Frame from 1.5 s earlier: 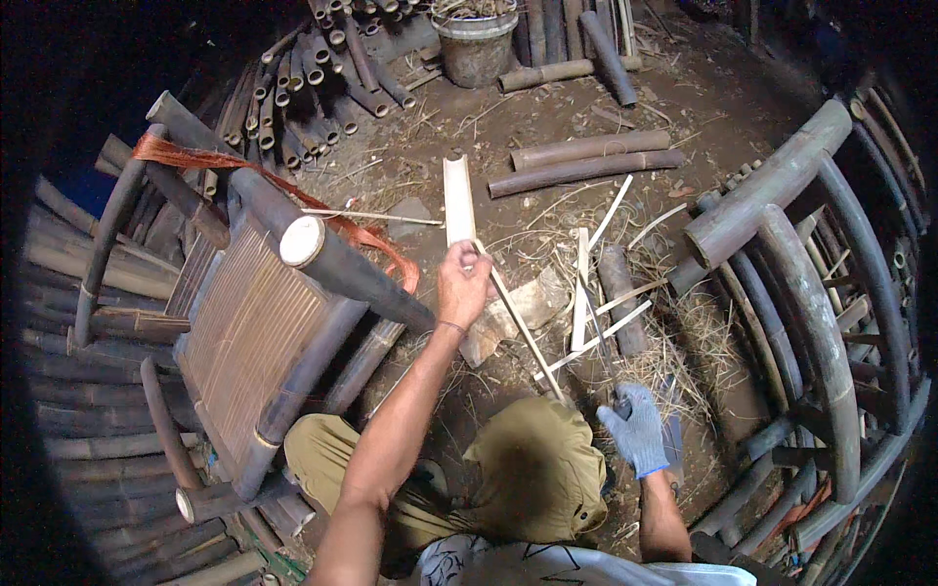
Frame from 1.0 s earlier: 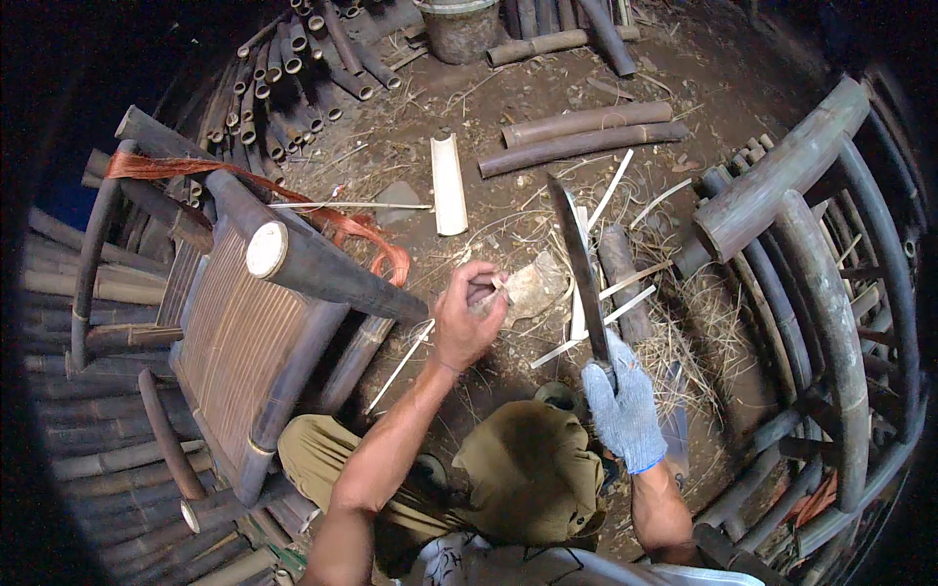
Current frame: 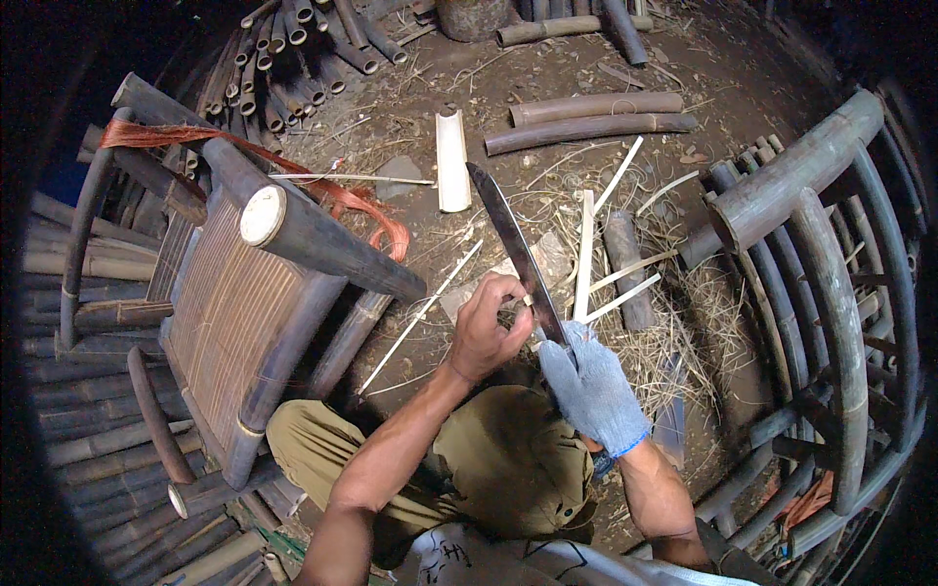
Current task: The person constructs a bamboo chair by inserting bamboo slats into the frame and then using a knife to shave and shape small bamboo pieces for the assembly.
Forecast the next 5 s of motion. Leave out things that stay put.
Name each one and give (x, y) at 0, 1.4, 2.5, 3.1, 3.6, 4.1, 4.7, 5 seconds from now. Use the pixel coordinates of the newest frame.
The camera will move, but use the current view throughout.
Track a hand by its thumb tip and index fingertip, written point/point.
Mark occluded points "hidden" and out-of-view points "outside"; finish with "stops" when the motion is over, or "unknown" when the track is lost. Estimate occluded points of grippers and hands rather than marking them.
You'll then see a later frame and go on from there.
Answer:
machete knife with wooden handle: (525, 271) (524, 234) (532, 249) (507, 262) (522, 281) (516, 265) (549, 279) (551, 264)
thin bamboo slat: (525, 302) (527, 260) (554, 236) (487, 286) (476, 283) (464, 296) (490, 312) (493, 325)
left hand: (524, 310)/(517, 290) (539, 221)/(511, 254) (577, 207)/(559, 231) (468, 258)/(480, 281) (446, 270)/(459, 301) (435, 273)/(455, 305) (456, 361)/(447, 309) (485, 357)/(493, 361)
right hand: (548, 348)/(549, 340) (541, 296)/(554, 300) (553, 288)/(562, 292) (522, 299)/(531, 304) (534, 316)/(544, 326) (531, 305)/(541, 308) (555, 304)/(565, 307) (577, 316)/(587, 301)

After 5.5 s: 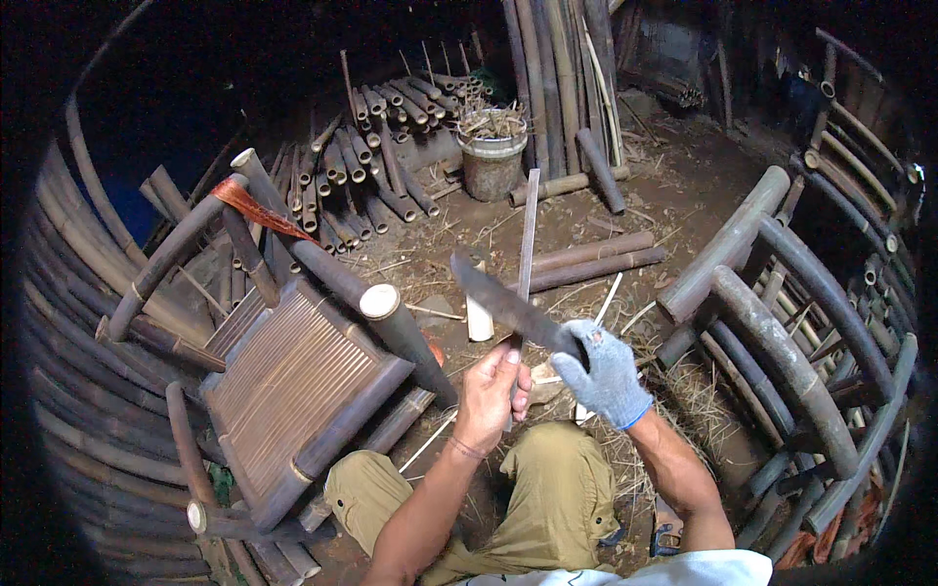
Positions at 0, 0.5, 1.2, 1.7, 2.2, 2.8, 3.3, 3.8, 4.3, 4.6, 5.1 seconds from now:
machete knife with wooden handle: (520, 315) (546, 245) (486, 288) (509, 261) (449, 262) (437, 274) (470, 269) (525, 214) (456, 294) (536, 201) (490, 254)
thin bamboo slat: (526, 271) (529, 362) (474, 317) (496, 351) (387, 388) (452, 329) (462, 357) (457, 365) (468, 328) (460, 364) (486, 368)
left hand: (515, 352)/(524, 364) (511, 442)/(519, 419) (468, 395)/(481, 388) (483, 441)/(482, 417) (427, 335)/(418, 333) (447, 418)/(455, 399) (452, 441)/(450, 419) (438, 448)/(448, 434) (462, 410)/(458, 380) (446, 446)/(451, 416) (460, 435)/(477, 406)
right hand: (553, 359)/(566, 332) (571, 293)/(585, 300) (521, 333)/(547, 330) (538, 303)/(566, 307) (455, 329)/(472, 350) (470, 323)/(497, 321) (494, 302)/(531, 300) (538, 263)/(555, 275) (494, 334)/(523, 329) (551, 251)/(562, 259) (515, 294)/(540, 296)

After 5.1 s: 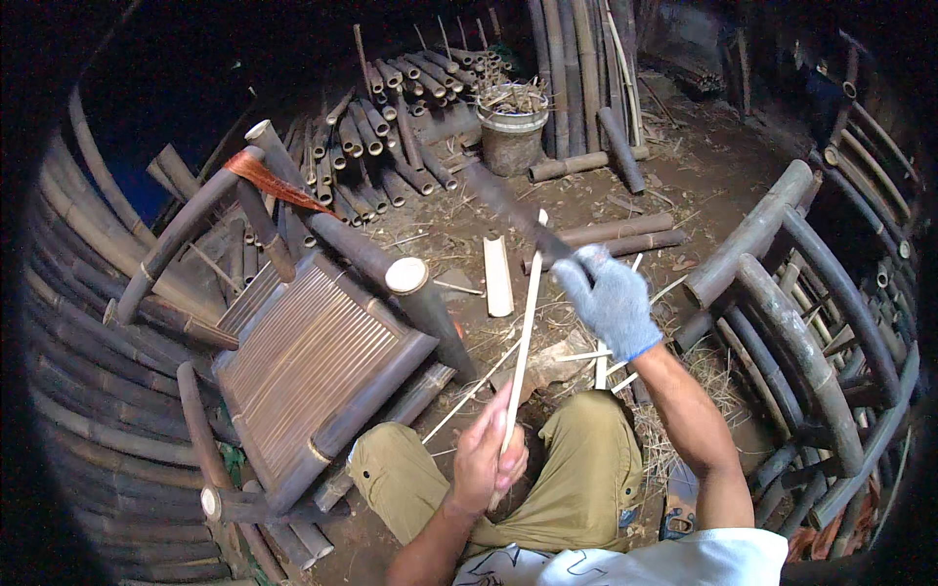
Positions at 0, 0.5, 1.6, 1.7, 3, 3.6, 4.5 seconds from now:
machete knife with wooden handle: (531, 229) (495, 289) (446, 320) (448, 338) hidden (633, 354) (582, 348)
thin bamboo slat: (523, 344) (513, 323) (472, 272) (471, 272) (293, 296) (519, 331) (541, 383)
left hand: (497, 412)/(512, 382) (504, 388)/(512, 363) (469, 371)/(469, 349) (470, 371)/(470, 349) (285, 322)/(285, 318) (492, 372)/(499, 374) (530, 407)/(529, 410)
right hand: (556, 270)/(578, 273) (529, 329)/(556, 314) (492, 340)/(521, 318) (490, 351)/(522, 328) (601, 407)/(607, 414) (633, 401)/(643, 397) (582, 380)/(592, 378)

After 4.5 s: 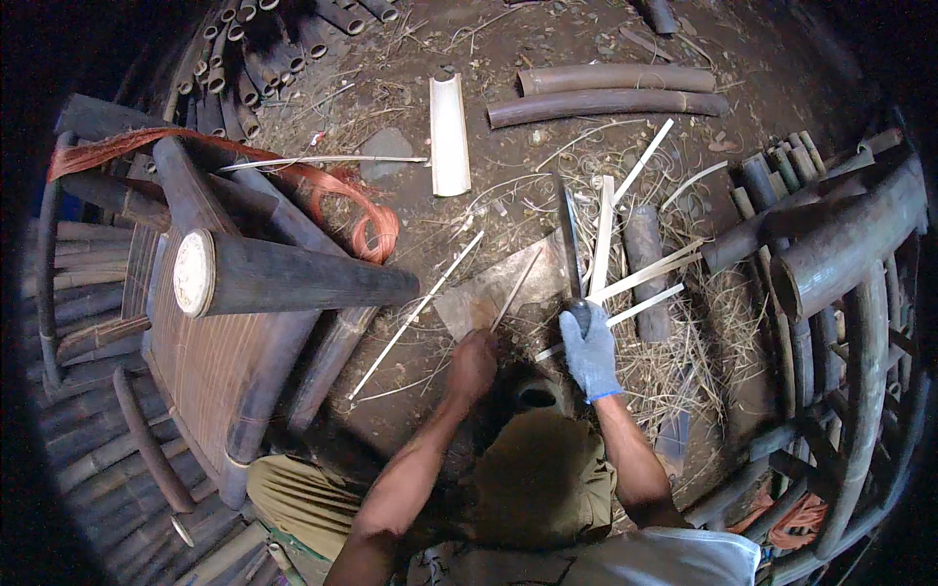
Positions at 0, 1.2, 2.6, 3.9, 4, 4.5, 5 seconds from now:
machete knife with wooden handle: (572, 261) (544, 243) hidden hidden hidden hidden (524, 264)
thin bamboo slat: (509, 303) (512, 296) (67, 293) (99, 276) (98, 278) (94, 297) (118, 256)
left hand: (491, 342)/(492, 343) (502, 343)/(496, 343) (114, 220)/(112, 206) (121, 228)/(120, 221) (121, 227)/(119, 216) (119, 241)/(106, 231) (146, 282)/(124, 271)
right hand: (567, 316)/(582, 306) (542, 300)/(561, 300) (173, 247)/(184, 203) (187, 240)/(199, 214) (185, 240)/(197, 215) (181, 251)/(191, 226) (577, 232)/(605, 220)

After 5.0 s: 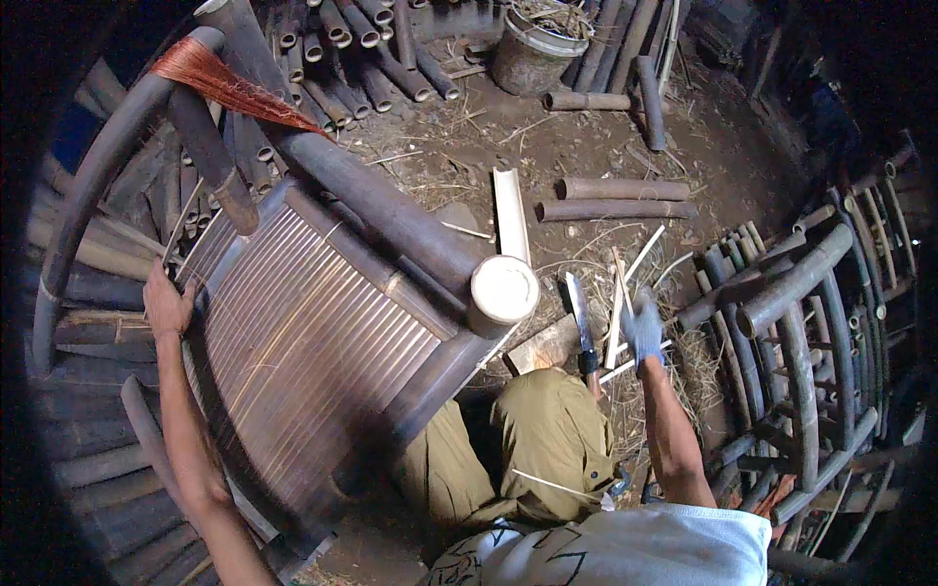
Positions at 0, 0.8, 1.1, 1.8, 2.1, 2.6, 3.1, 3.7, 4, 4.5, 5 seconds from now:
machete knife with wooden handle: (582, 330) (650, 185) (229, 259) (183, 217) (191, 256) (307, 311) (175, 334) (157, 367) stops
thin bamboo slat: (176, 234) (176, 245) (175, 246) (186, 258) (187, 258) (171, 267) stops
left hand: (191, 279)/(164, 255) (199, 281)/(176, 261) (197, 277)/(178, 262) (196, 274)/(194, 259) (197, 279)/(193, 258) (236, 297)/(237, 282) (198, 283)/(197, 276) (165, 244)/(154, 224) (170, 243)/(178, 232) (193, 277)/(198, 283) (185, 263)/(179, 241)
right hand: (623, 309)/(636, 303) (643, 294)/(625, 305) (300, 318)/(314, 283) (241, 259)/(248, 232) (245, 284)/(254, 259) (384, 352)/(402, 318) (244, 313)/(265, 303) (170, 217)/(182, 210) (169, 219)/(182, 209) (190, 277)/(171, 258) (360, 423)/(365, 409)

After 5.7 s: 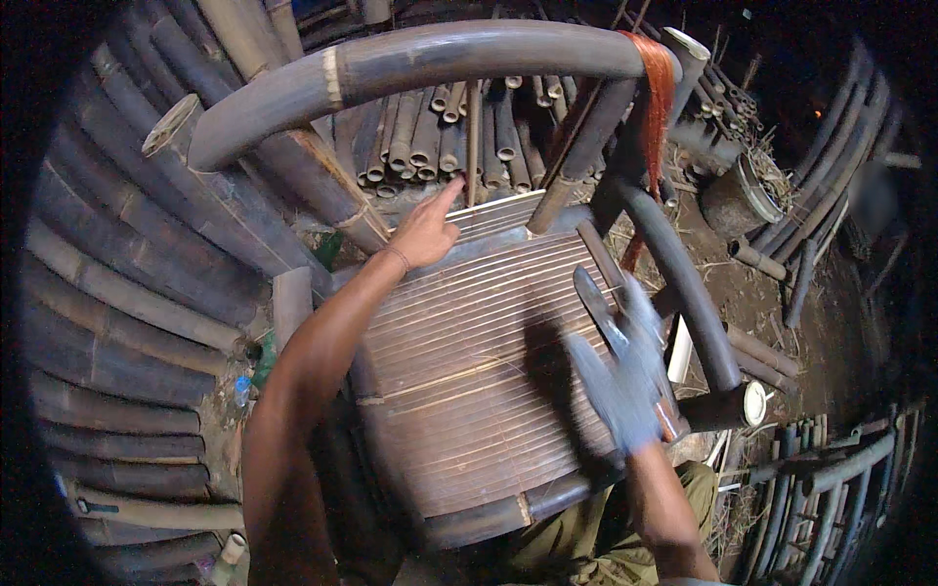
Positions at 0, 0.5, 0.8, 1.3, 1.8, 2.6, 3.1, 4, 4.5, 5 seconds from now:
machete knife with wooden handle: (604, 315) (604, 315) (604, 315) (604, 315) (604, 315) (578, 293) (586, 249) (745, 463) (740, 457) (752, 467)
left hand: (449, 226)/(457, 177) (459, 229)/(464, 191) (462, 223)/(462, 203) (462, 218)/(463, 204) (473, 229)/(476, 199) (455, 222)/(452, 215) (461, 221)/(458, 212) (669, 328)/(673, 296) (698, 509)/(700, 500) (681, 508)/(679, 504)
right hand: (583, 342)/(632, 287) (536, 232)/(529, 244) (614, 180)/(592, 188) (523, 280)/(529, 284) (550, 462)/(553, 425) (608, 365)/(631, 317) (588, 326)/(598, 277) (698, 490)/(703, 495) (692, 479)/(696, 484) (701, 487)/(700, 490)

